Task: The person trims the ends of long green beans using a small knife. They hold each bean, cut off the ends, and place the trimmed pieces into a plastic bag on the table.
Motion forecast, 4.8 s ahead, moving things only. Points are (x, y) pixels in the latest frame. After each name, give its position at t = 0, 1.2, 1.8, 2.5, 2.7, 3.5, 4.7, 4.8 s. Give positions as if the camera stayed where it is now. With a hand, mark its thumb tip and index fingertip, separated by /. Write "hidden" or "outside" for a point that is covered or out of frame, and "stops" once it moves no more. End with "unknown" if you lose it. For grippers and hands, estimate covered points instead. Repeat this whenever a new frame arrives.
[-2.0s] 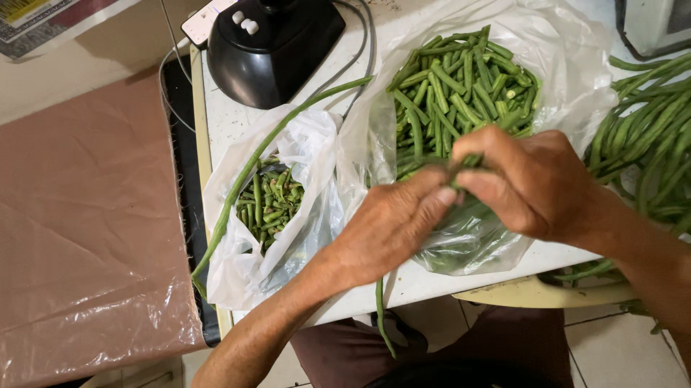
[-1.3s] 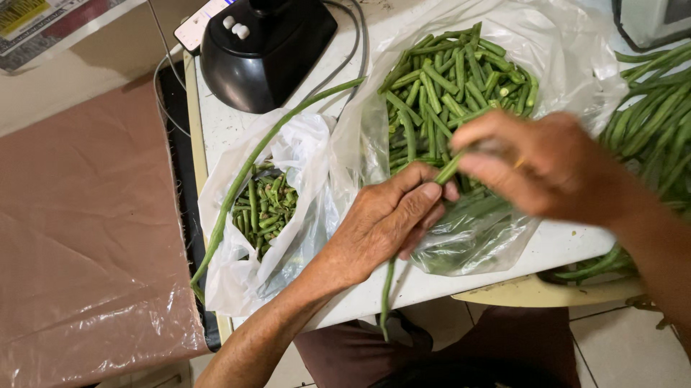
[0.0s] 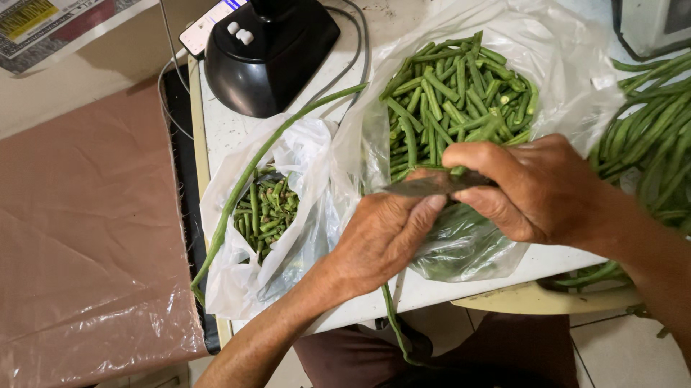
small knife: (453, 183) (452, 192) (461, 179) (504, 158) (522, 121) (467, 166) (457, 194) (458, 192)
long green bean: (387, 289) (396, 269) (399, 285) (408, 269) (407, 254) (390, 298) (388, 281) (388, 280)
left hand: (440, 202)/(455, 189) (420, 192)/(449, 195) (446, 210)/(461, 210) (436, 202)/(452, 215) (432, 196)/(452, 216) (449, 219)/(469, 211) (424, 198)/(448, 207) (429, 202)/(453, 208)
right hand: (463, 192)/(457, 161) (458, 207)/(441, 160) (464, 185)/(459, 164) (479, 169)/(470, 154) (518, 137)/(512, 109) (468, 172)/(465, 155) (462, 208)/(448, 163) (466, 208)/(456, 166)

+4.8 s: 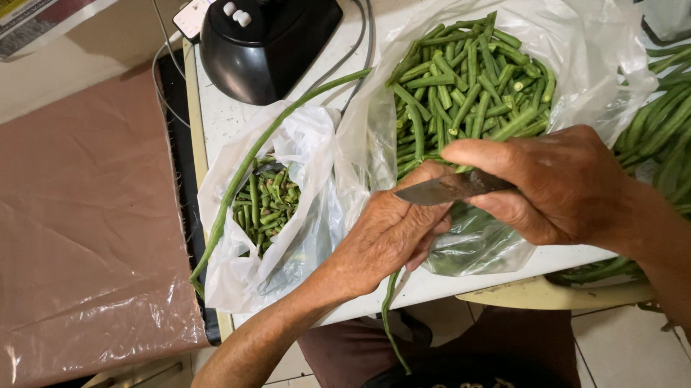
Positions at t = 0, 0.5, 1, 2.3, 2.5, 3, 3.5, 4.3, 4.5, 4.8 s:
small knife: (470, 184) (485, 135) (562, 113) (483, 176) (528, 139) (465, 179) (470, 163) (538, 116) (481, 195) (463, 183)
long green bean: (394, 276) (390, 283) (454, 189) (375, 297) (457, 181) (454, 166) (452, 181) (449, 178) (442, 173) (456, 168)
left hand: (439, 195)/(463, 200) (449, 199)/(468, 206) (447, 189)/(471, 207) (446, 187)/(459, 195) (443, 187)/(460, 203) (442, 186)/(464, 181) (451, 193)/(462, 166) (441, 181)/(461, 194) (434, 181)/(452, 188) (444, 194)/(455, 190)
right hand: (478, 200)/(468, 156) (507, 149)/(489, 100) (531, 135)/(516, 114) (485, 186)/(468, 159) (512, 158)/(498, 143) (470, 192)/(458, 146) (482, 168)/(477, 148) (521, 129)/(510, 98) (470, 197)/(464, 160) (468, 197)/(457, 149)

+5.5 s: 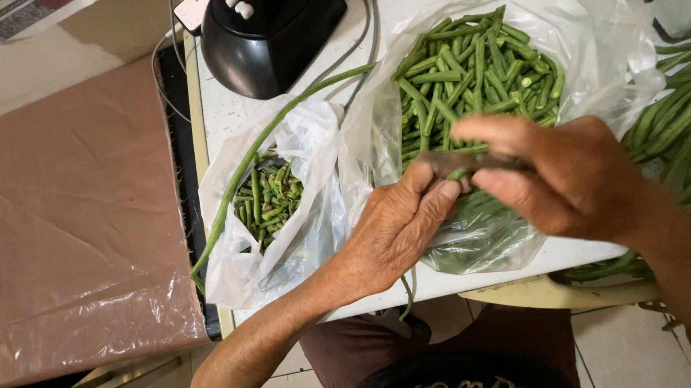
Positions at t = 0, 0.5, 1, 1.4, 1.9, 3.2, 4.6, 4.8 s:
small knife: (484, 162) (566, 108) (475, 181) (471, 186) (465, 181) (591, 123) (506, 140) (495, 166)
long green bean: (453, 176) (455, 173) (467, 165) (463, 167) (469, 179) (469, 169) stops
left hand: (447, 196)/(457, 182) (446, 182)/(466, 199) (434, 184)/(464, 208) (437, 180)/(465, 200) (449, 198)/(465, 209) (460, 176)/(477, 198) (453, 172)/(466, 197) (453, 177)/(477, 201)
right hand: (490, 174)/(472, 133) (548, 127)/(543, 87) (474, 195)/(465, 138) (473, 199)/(465, 145) (476, 190)/(478, 167) (555, 143)/(548, 89) (508, 158)/(484, 132) (507, 166)/(496, 152)

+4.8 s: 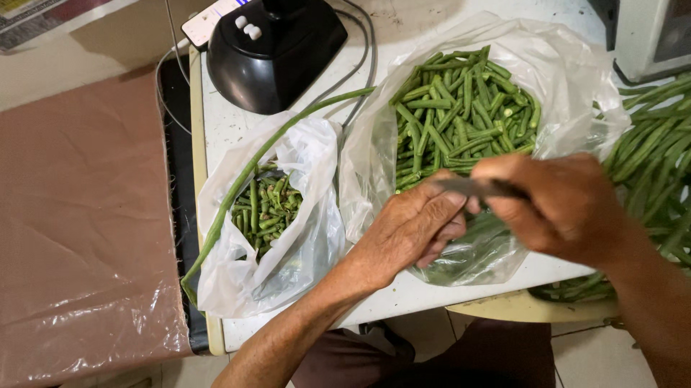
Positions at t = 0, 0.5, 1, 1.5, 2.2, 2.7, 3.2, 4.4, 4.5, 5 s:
small knife: (486, 188) (568, 152) (474, 192) (492, 167) (523, 138) (506, 157) (502, 160) (578, 151) (580, 151) (540, 191)
long green bean: (255, 161) (255, 161) (255, 161) (255, 161) (255, 161) (305, 121) (244, 181) (420, 253) (434, 255) (425, 316)
left hand: (452, 193)/(470, 216) (450, 191)/(463, 216) (455, 189)/(466, 218) (479, 218)/(481, 226) (285, 175)/(294, 170) (292, 105)/(289, 110) (322, 83)/(321, 79) (438, 268)/(429, 248) (455, 275)/(450, 259) (460, 236)/(469, 246)
right hand: (496, 187)/(487, 176) (537, 157)/(534, 123) (473, 211)/(473, 166) (487, 167)/(480, 158) (521, 153)/(508, 116) (515, 166)/(500, 140) (514, 164)/(502, 136) (556, 173)/(537, 160) (557, 180)/(538, 171) (533, 217)/(490, 189)

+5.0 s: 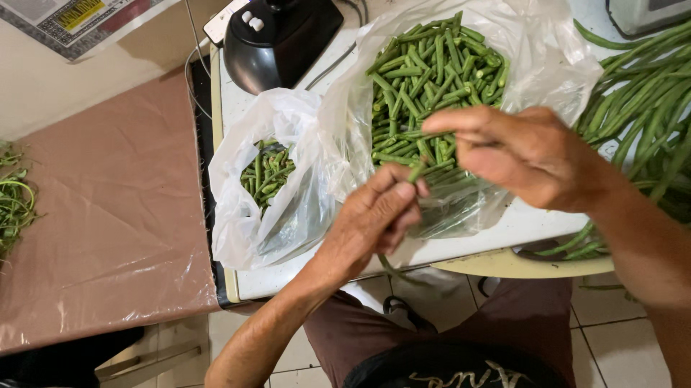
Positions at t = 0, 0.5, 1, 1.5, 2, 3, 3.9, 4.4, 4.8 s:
small knife: (470, 137) (429, 178) (437, 174) (414, 185) (397, 157) (360, 95) (453, 140) (454, 110) (453, 94)
long green bean: (381, 257) (384, 256) (427, 189) (404, 217) (268, 297) (291, 266) (363, 204) (324, 206) (357, 235)
clear plastic bag of cut beans: (445, 108) (445, 108) (445, 108) (445, 108) (445, 108) (435, 123) (453, 112) (450, 122) (450, 122)
left hand: (407, 184)/(422, 197) (409, 182)/(428, 197) (424, 199)/(428, 188) (406, 225)/(389, 211) (260, 298)/(257, 281) (303, 277)/(307, 259) (355, 209)/(357, 194) (324, 217)/(355, 202) (420, 138)/(427, 137)
right hand: (464, 160)/(430, 140) (438, 195)/(419, 152) (448, 183)/(434, 170) (431, 185)/(424, 211) (304, 231)/(316, 228) (349, 115)/(356, 95) (458, 148)/(463, 133) (474, 122)/(467, 109) (436, 112)/(436, 120)

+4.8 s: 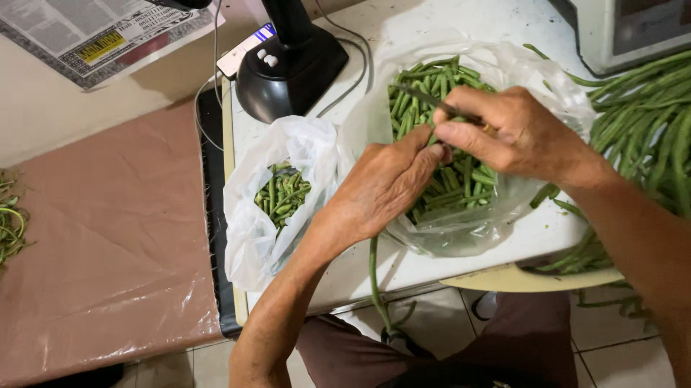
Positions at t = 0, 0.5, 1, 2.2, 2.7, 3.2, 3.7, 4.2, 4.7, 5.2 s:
small knife: (459, 113) (499, 70) (431, 163) (483, 132) (474, 95) (451, 125) (489, 87) (430, 178) (450, 169) (468, 161)
long green bean: (374, 246) (387, 214) (376, 233) (401, 217) (390, 222) (372, 212) (385, 194) (379, 241) (379, 240) (394, 228)
clear plastic bag of cut beans: (453, 149) (453, 149) (453, 149) (453, 149) (445, 140) (444, 142) (435, 136) stops
left hand: (434, 153)/(436, 152) (418, 145)/(435, 169) (412, 165)/(430, 186) (415, 172)/(424, 195) (414, 159)/(394, 171) (376, 149)/(361, 155) (392, 158)/(403, 191) (403, 179)/(426, 192) (418, 178)/(435, 207) (413, 170)/(432, 199)
right hand: (445, 129)/(442, 138) (480, 104)/(465, 98) (431, 176)/(418, 135) (463, 140)/(459, 140) (466, 107)/(459, 88) (457, 142)/(448, 117) (480, 104)/(469, 91) (443, 186)/(424, 149) (455, 146)/(450, 133) (459, 171)/(449, 162)

